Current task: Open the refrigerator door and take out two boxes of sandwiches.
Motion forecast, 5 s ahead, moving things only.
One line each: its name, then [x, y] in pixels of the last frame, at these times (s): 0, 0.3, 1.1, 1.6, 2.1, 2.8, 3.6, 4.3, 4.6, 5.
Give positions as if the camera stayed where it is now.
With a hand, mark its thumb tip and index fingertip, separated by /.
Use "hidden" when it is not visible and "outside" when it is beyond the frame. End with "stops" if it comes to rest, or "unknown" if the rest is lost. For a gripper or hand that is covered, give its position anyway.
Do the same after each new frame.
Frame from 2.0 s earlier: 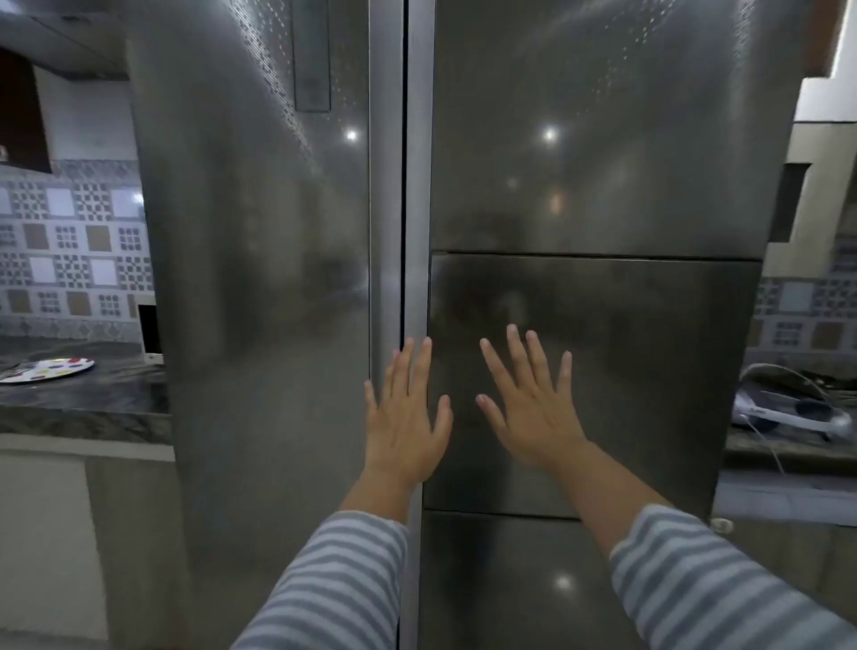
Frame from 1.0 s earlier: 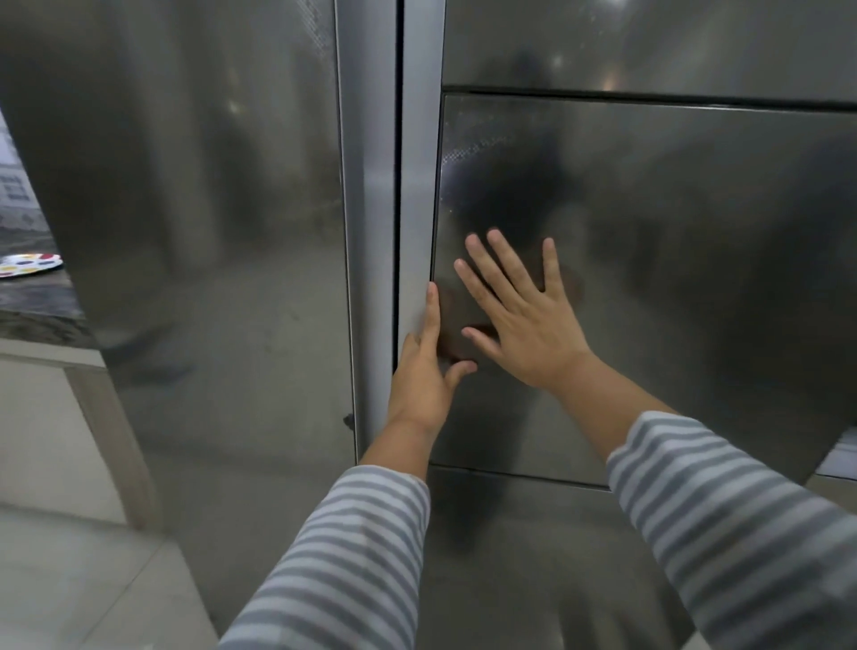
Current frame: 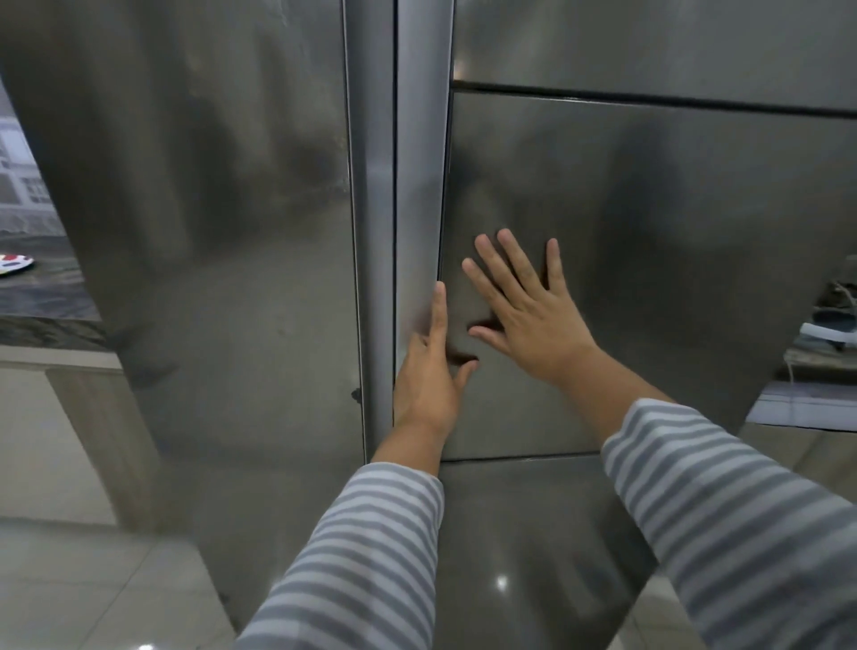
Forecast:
stainless steel refrigerator door: [609, 288] [624, 306] [725, 348] outside outside [853, 389] stops
left hand: [476, 358]/[436, 284] [493, 425]/[471, 324] [598, 503]/[546, 288] outside outside [574, 644]/[599, 486] [497, 302]/[488, 269] [503, 206]/[490, 184] [498, 212]/[480, 180] [496, 206]/[479, 174]
right hand: [473, 324]/[470, 254] [514, 364]/[515, 279] [653, 525]/[672, 364] outside outside outside/[733, 609] [527, 315]/[540, 302] [516, 199]/[534, 182] [509, 214]/[532, 186] [519, 203]/[543, 178]

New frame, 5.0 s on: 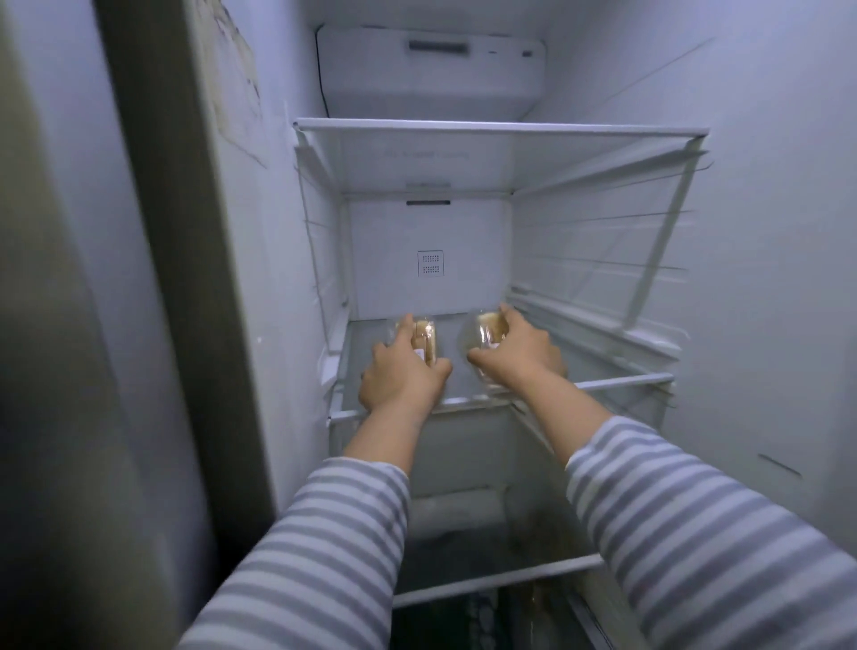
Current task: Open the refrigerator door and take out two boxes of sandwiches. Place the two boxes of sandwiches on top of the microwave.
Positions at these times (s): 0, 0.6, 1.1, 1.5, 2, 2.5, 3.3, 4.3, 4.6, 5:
clear plastic sandwich box: [416, 347] outside hidden hidden hidden hidden outside outside outside outside
clear plastic sandwich box: [491, 338] outside hidden hidden hidden hidden outside outside outside outside
left hand: [442, 359]/[406, 311] outside/[435, 565] unknown
right hand: [477, 349]/[502, 305] outside/[658, 591] unknown

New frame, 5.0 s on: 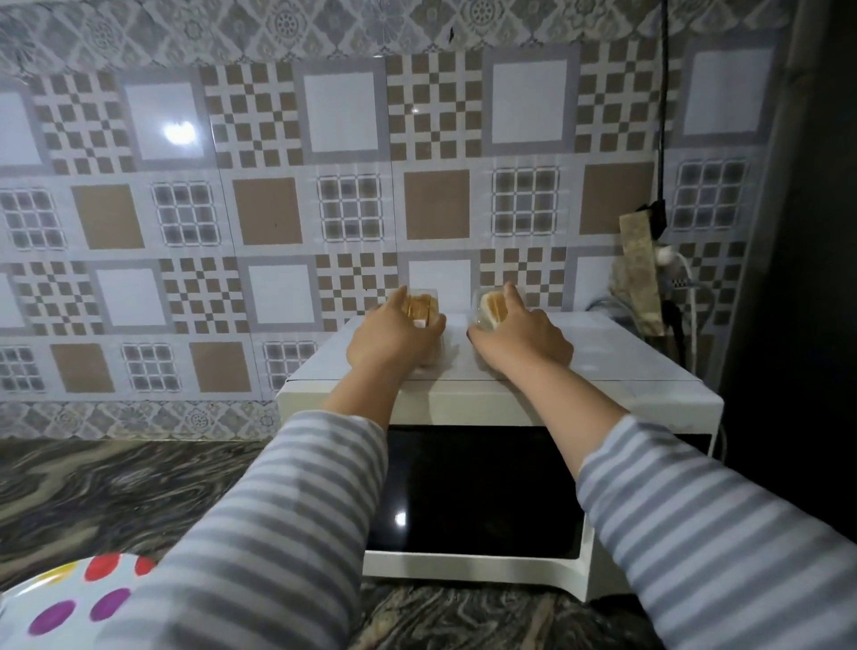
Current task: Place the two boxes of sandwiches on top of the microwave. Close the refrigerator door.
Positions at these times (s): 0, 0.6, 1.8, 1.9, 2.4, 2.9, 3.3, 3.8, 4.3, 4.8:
clear plastic sandwich box: [419, 319] [375, 391] hidden hidden hidden hidden hidden hidden hidden hidden
clear plastic sandwich box: [493, 314] [484, 392] hidden hidden hidden hidden hidden hidden hidden hidden
left hand: [440, 311]/[399, 281] outside/[443, 580] unknown
right hand: [471, 322]/[512, 281] outside/[566, 609] unknown

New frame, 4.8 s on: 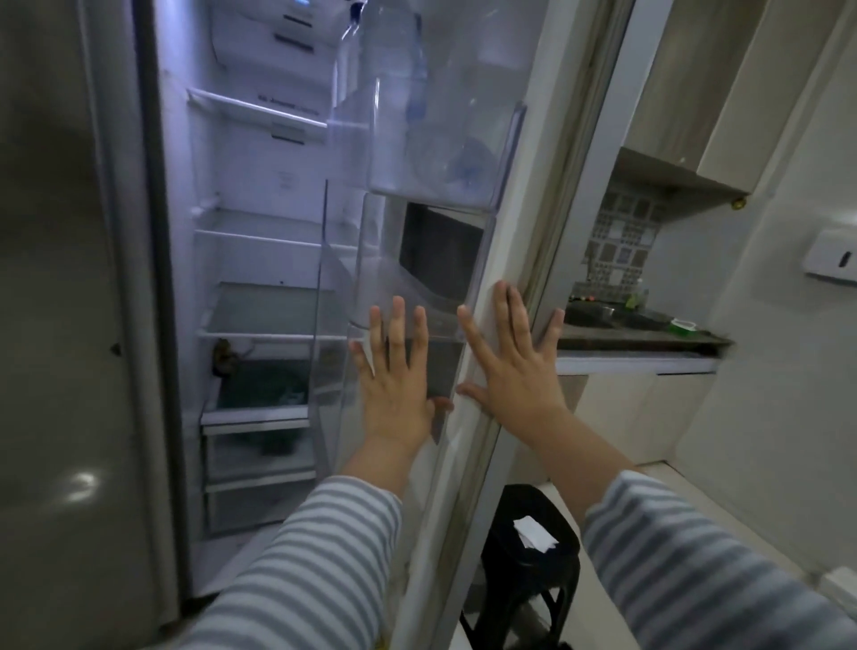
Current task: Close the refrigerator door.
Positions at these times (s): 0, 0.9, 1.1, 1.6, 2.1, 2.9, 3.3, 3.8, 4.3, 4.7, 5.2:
stainless steel refrigerator door: [449, 315] [354, 311] [315, 291] [260, 274] [286, 255] [282, 256] [252, 306] [252, 306] hidden hidden hidden
left hand: [456, 399]/[410, 306] [317, 379]/[259, 275] [261, 355]/[203, 271] [179, 306]/[147, 254] [200, 320]/[139, 254] [201, 331]/[181, 276] [59, 364]/[48, 325] outside outside outside outside
right hand: [456, 389]/[469, 302] [299, 362]/[299, 271] [248, 341]/[225, 251] [211, 314]/[205, 241] [212, 291]/[187, 229] [216, 292]/[205, 240] [110, 340]/[85, 297] outside outside outside outside

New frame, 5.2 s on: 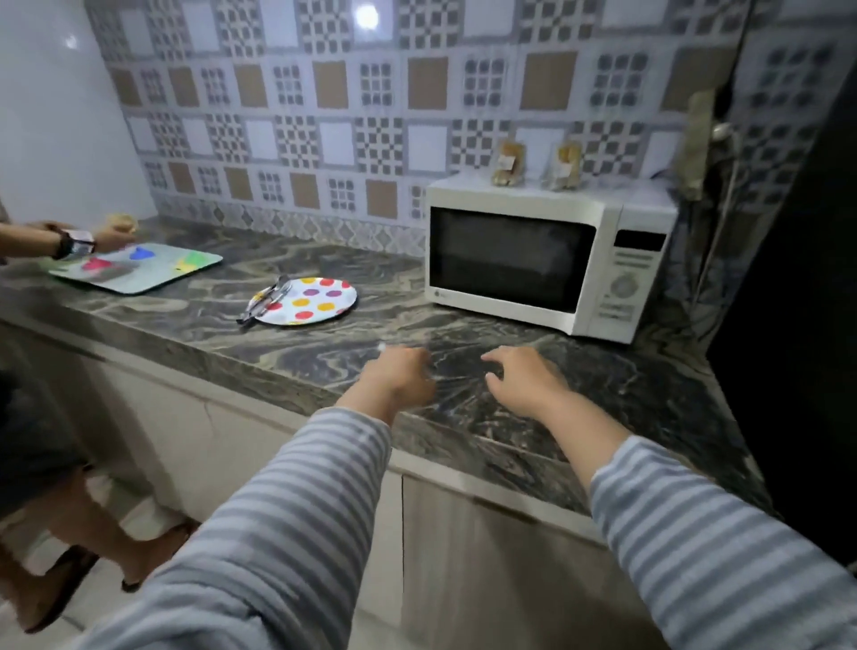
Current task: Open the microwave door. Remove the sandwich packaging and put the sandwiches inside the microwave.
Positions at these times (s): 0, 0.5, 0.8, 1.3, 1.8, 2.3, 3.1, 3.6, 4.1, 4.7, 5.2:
white microwave door with dark window: [510, 259] [510, 259] [510, 259] [510, 259] [494, 255] [493, 259] [498, 276] [508, 284] [482, 309] [429, 312] [363, 288]
left hand: [435, 379]/[430, 358] [535, 295]/[536, 246] [590, 279]/[588, 219] [596, 276]/[598, 217] [588, 274]/[598, 215] [586, 278]/[596, 218] [560, 199]/[547, 182] [535, 206]/[532, 191] [458, 209]/[466, 200] [377, 207]/[395, 200] [453, 169]/[457, 139]
right hand: [485, 371]/[480, 354] [585, 290]/[588, 251] [606, 285]/[622, 224] [617, 286]/[625, 221] [622, 284]/[625, 219] [618, 287]/[625, 223] [585, 209]/[603, 186] [555, 214]/[587, 200] [447, 218]/[470, 210] [360, 208]/[370, 209] [472, 194]/[494, 172]

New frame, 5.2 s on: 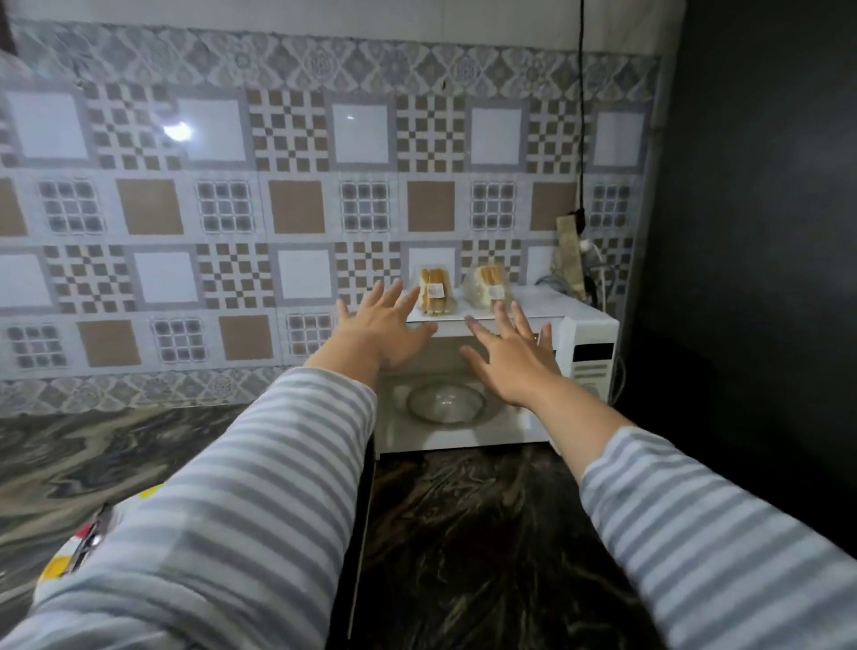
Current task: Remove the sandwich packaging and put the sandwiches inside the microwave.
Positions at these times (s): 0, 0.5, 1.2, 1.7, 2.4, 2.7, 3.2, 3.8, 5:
clear plastic sandwich box: [434, 291] [438, 289] [444, 286] [518, 376] [585, 499] [590, 493] [593, 506] [596, 510] [613, 515]
clear plastic sandwich box: [489, 285] [489, 285] [499, 280] [585, 368] [662, 496] [653, 488] [677, 499] stops
left hand: [434, 319]/[418, 279] [469, 276]/[447, 244] [460, 292]/[439, 261] [545, 381]/[517, 342] [616, 521]/[587, 471] [619, 498]/[582, 464] [598, 558]/[562, 491] [604, 559]/[564, 498] [610, 499]/[576, 460]
right hand: [462, 344]/[469, 312] [482, 274]/[489, 250] [487, 286]/[496, 259] [575, 372]/[586, 332] [650, 499]/[656, 455] [643, 493]/[648, 449] [617, 550]/[608, 544] [622, 544]/[618, 552] [659, 526]/[651, 496]

